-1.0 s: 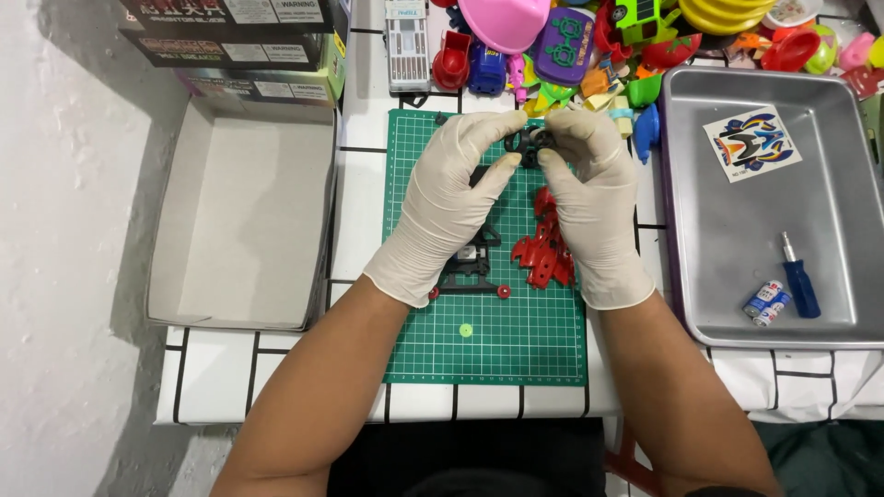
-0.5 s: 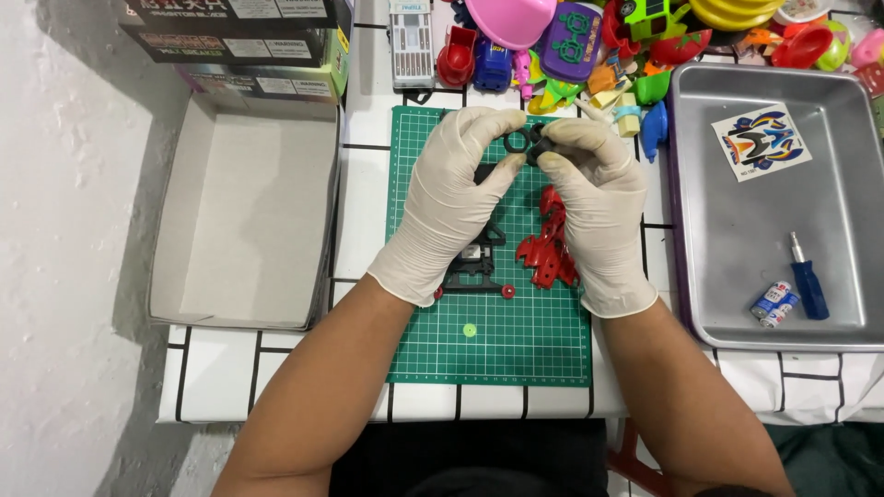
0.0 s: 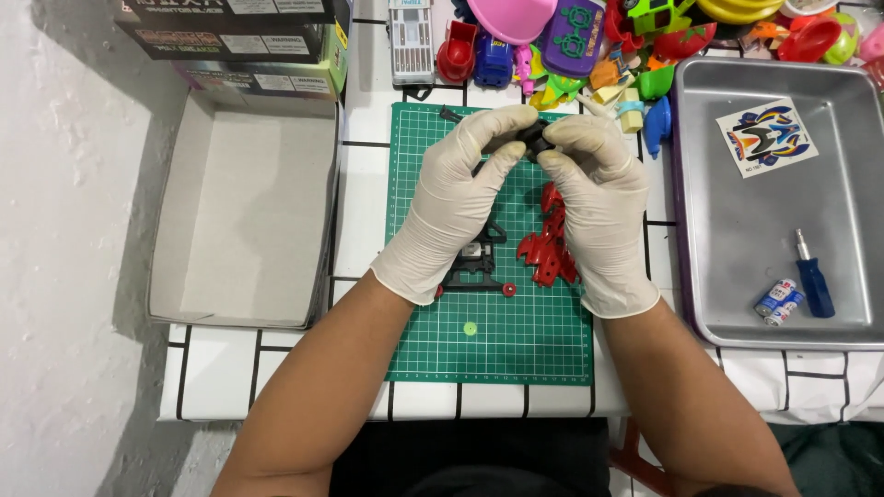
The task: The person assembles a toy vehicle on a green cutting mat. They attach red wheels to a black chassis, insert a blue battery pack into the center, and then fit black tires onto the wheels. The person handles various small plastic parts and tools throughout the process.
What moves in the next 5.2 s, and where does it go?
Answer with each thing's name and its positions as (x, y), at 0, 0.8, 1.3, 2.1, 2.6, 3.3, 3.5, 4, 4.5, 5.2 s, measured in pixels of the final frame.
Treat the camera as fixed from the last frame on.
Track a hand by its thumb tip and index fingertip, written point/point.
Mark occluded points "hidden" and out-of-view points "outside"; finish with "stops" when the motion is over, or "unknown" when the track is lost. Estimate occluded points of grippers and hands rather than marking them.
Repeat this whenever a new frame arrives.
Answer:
black rubber tire: (528, 137) (539, 145) (545, 142) (543, 145) (541, 144) (540, 147) (539, 147) (543, 142) (566, 129) hidden
small black wheel hub: (541, 142) (545, 145) (552, 142) (551, 145) (548, 145) (544, 147) (543, 147) (544, 142) (566, 129) hidden
left hand: (524, 143)/(530, 113) (530, 146)/(536, 119) (544, 154)/(544, 113) (549, 157)/(547, 121) (541, 151)/(541, 120) (541, 150)/(543, 127) (538, 148)/(540, 126) (532, 148)/(532, 127) (496, 125)/(503, 105) (492, 125)/(499, 106)
right hand: (541, 148)/(556, 133) (538, 152)/(557, 135) (546, 153)/(555, 118) (543, 156)/(553, 125) (541, 155)/(555, 124) (541, 157)/(553, 140) (539, 156)/(550, 141) (537, 149)/(555, 123) (571, 133)/(574, 118) (532, 159)/(534, 122)

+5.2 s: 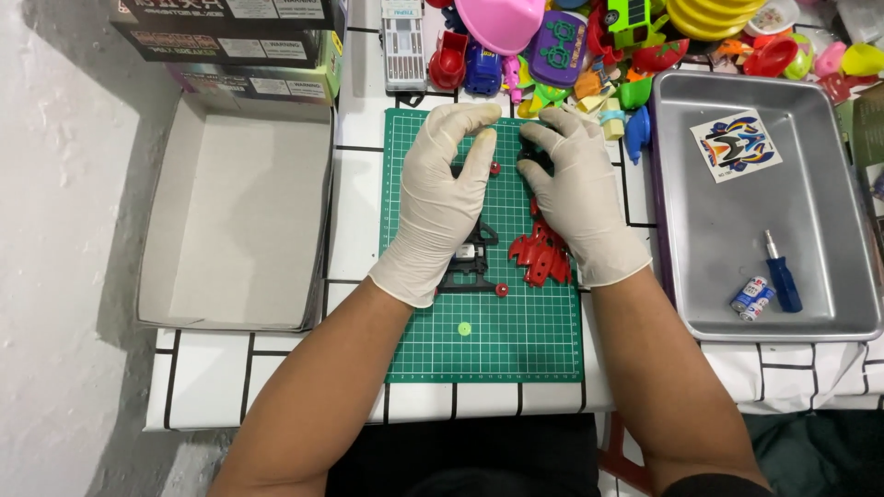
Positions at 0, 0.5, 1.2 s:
left hand: (490, 127)/(497, 110) (488, 126)/(498, 111) (448, 112)/(461, 91)
right hand: (523, 163)/(525, 127) (543, 167)/(543, 131) (549, 158)/(542, 131)

